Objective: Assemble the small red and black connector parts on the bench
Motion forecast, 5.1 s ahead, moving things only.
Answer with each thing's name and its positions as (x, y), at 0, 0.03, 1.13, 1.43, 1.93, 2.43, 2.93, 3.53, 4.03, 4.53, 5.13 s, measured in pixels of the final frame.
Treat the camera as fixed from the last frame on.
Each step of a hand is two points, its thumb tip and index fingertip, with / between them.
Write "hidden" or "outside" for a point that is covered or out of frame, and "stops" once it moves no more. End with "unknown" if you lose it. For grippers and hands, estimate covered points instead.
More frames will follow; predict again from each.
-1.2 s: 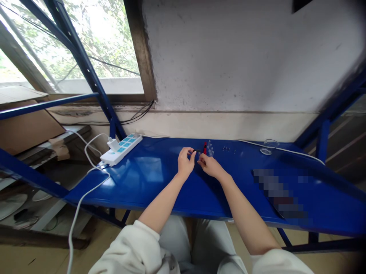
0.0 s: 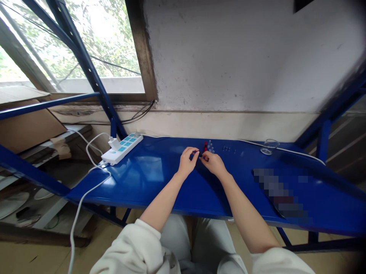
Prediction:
small black connector sleeve: (195, 152) (195, 152) (177, 146) (171, 150) stops
small clear connector insert: (200, 157) (200, 157) hidden hidden hidden (171, 154) stops
left hand: (198, 153)/(199, 151) (197, 153)/(199, 151) (182, 149)/(180, 151) (173, 152)/(172, 153) (173, 154)/(171, 155) (199, 155)/(197, 145) (202, 159)/(205, 153) (197, 154)/(198, 154) (195, 153)/(196, 153) (195, 153)/(197, 152) (200, 157)/(205, 153)
right hand: (201, 158)/(202, 159) (201, 158)/(202, 159) (199, 157)/(198, 156) (202, 155)/(200, 154) (220, 155)/(220, 153) (212, 159)/(214, 158) (211, 159)/(213, 158) (210, 159)/(211, 160) (206, 160)/(207, 160) stops

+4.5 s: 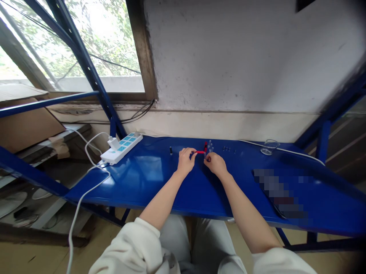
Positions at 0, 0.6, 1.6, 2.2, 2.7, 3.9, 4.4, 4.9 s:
small red connector sleeve: (201, 152) (204, 154) (192, 148) (175, 150) stops
small clear connector insert: (205, 155) hidden hidden hidden hidden (175, 153) stops
left hand: (195, 153)/(197, 152) (200, 157)/(205, 153) (192, 146)/(192, 146) (176, 147)/(176, 147) (176, 147)/(176, 147) (201, 156)/(205, 145) (204, 155)/(208, 147) (199, 154)/(200, 153)
right hand: (206, 160)/(207, 161) (205, 160)/(206, 160) (199, 159)/(199, 160) (199, 160)/(199, 162) (200, 159)/(199, 161) (213, 156)/(213, 154) (211, 155)/(212, 154) (210, 154)/(212, 154)

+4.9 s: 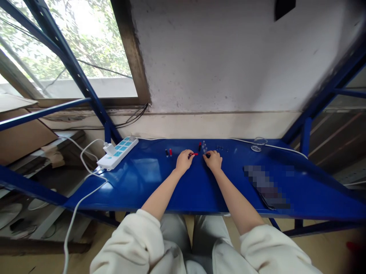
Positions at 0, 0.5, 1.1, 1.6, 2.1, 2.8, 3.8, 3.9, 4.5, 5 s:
small red connector sleeve: (195, 155) (190, 155) (191, 155) (194, 157) (193, 159) (180, 152) (175, 151) stops
small black connector sleeve: (200, 148) (200, 148) (200, 148) (200, 148) (200, 148) (200, 148) hidden hidden (200, 148) (192, 152)
small clear connector insert: (205, 153) (204, 153) (197, 156) hidden hidden hidden hidden hidden (175, 155) (175, 155)
left hand: (194, 155)/(194, 155) (188, 156)/(188, 155) (188, 156)/(188, 155) (192, 160)/(194, 153) (191, 160)/(192, 159) (165, 149)/(169, 150) (175, 151)/(178, 151) (187, 153)/(188, 149) (198, 153)/(201, 146) (193, 154)/(194, 152)
right hand: (205, 155)/(206, 154) (205, 154)/(206, 155) (198, 159)/(198, 160) (198, 159)/(198, 160) (196, 160)/(195, 160) (180, 156)/(181, 157) (189, 152)/(189, 153) (197, 152)/(196, 152) (202, 156)/(203, 152) (201, 155)/(202, 151)

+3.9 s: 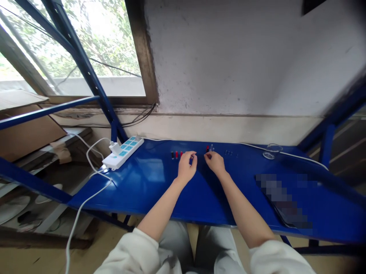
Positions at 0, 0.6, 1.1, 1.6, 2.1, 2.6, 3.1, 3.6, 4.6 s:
small black connector sleeve: hidden (208, 152) (200, 156) (195, 158) (194, 158) (193, 157) (196, 157) (200, 158) (187, 154)
small clear connector insert: hidden hidden hidden hidden (205, 151) (203, 153) (204, 154) (203, 156) (187, 158)
left hand: (195, 157)/(197, 153) (206, 156)/(209, 149) (201, 158)/(202, 156) (197, 159)/(195, 158) (195, 158)/(194, 157) (194, 157)/(192, 156) (193, 156)/(193, 155) (198, 159)/(196, 157) (187, 152)/(188, 151)
right hand: (205, 156)/(204, 156) (210, 160)/(211, 156) (209, 159)/(209, 155) (208, 159)/(209, 154) (206, 157)/(204, 156) (212, 150)/(210, 153) (210, 151)/(210, 153) (204, 153)/(204, 155) (205, 153)/(204, 155)

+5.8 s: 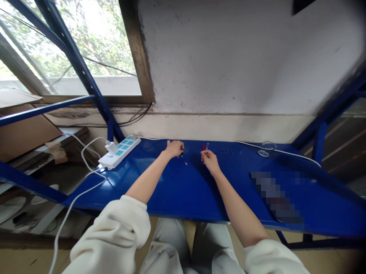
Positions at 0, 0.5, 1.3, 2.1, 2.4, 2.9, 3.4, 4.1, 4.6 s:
small red connector sleeve: (204, 148) (204, 148) (203, 148) (198, 155) (195, 154) (194, 153) (196, 153) (192, 153) (187, 152)
small clear connector insert: (208, 145) (208, 145) (208, 145) (208, 145) (208, 145) (202, 150) (201, 152) hidden hidden
left hand: (182, 151)/(183, 150) (199, 149)/(203, 143) (202, 149)/(204, 148) (194, 157)/(193, 156) (193, 156)/(191, 155) (192, 155)/(190, 154) (193, 154)/(191, 154) (189, 153)/(188, 149) (179, 151)/(179, 149)
right hand: (202, 152)/(201, 154) (208, 153)/(207, 153) (208, 156)/(207, 152) (202, 154)/(204, 149) (204, 153)/(204, 150) (208, 147)/(207, 150) (203, 149)/(202, 151) (191, 158)/(192, 158) (187, 156)/(188, 156)

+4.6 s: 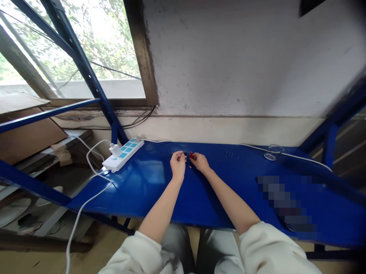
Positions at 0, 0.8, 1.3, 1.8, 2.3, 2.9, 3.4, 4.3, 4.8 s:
small red connector sleeve: (191, 155) (192, 155) (192, 155) (192, 155) (192, 155) (192, 155) (193, 157) (196, 157) (197, 162)
small clear connector insert: hidden (192, 159) (192, 159) (192, 159) (192, 159) hidden hidden (207, 153) (198, 156)
left hand: (184, 154)/(183, 153) (200, 166)/(201, 169) (201, 165)/(202, 170) (200, 165)/(200, 169) (200, 165)/(200, 169) (194, 161)/(190, 149) (192, 157)/(194, 154) (193, 155)/(194, 156) (197, 157)/(197, 157)
right hand: (191, 159)/(192, 159) (205, 160)/(204, 163) (205, 160)/(204, 163) (205, 161)/(204, 163) (205, 161)/(204, 163) (205, 160)/(204, 163) (203, 160)/(202, 163) (214, 152)/(208, 159) (199, 161)/(198, 162)

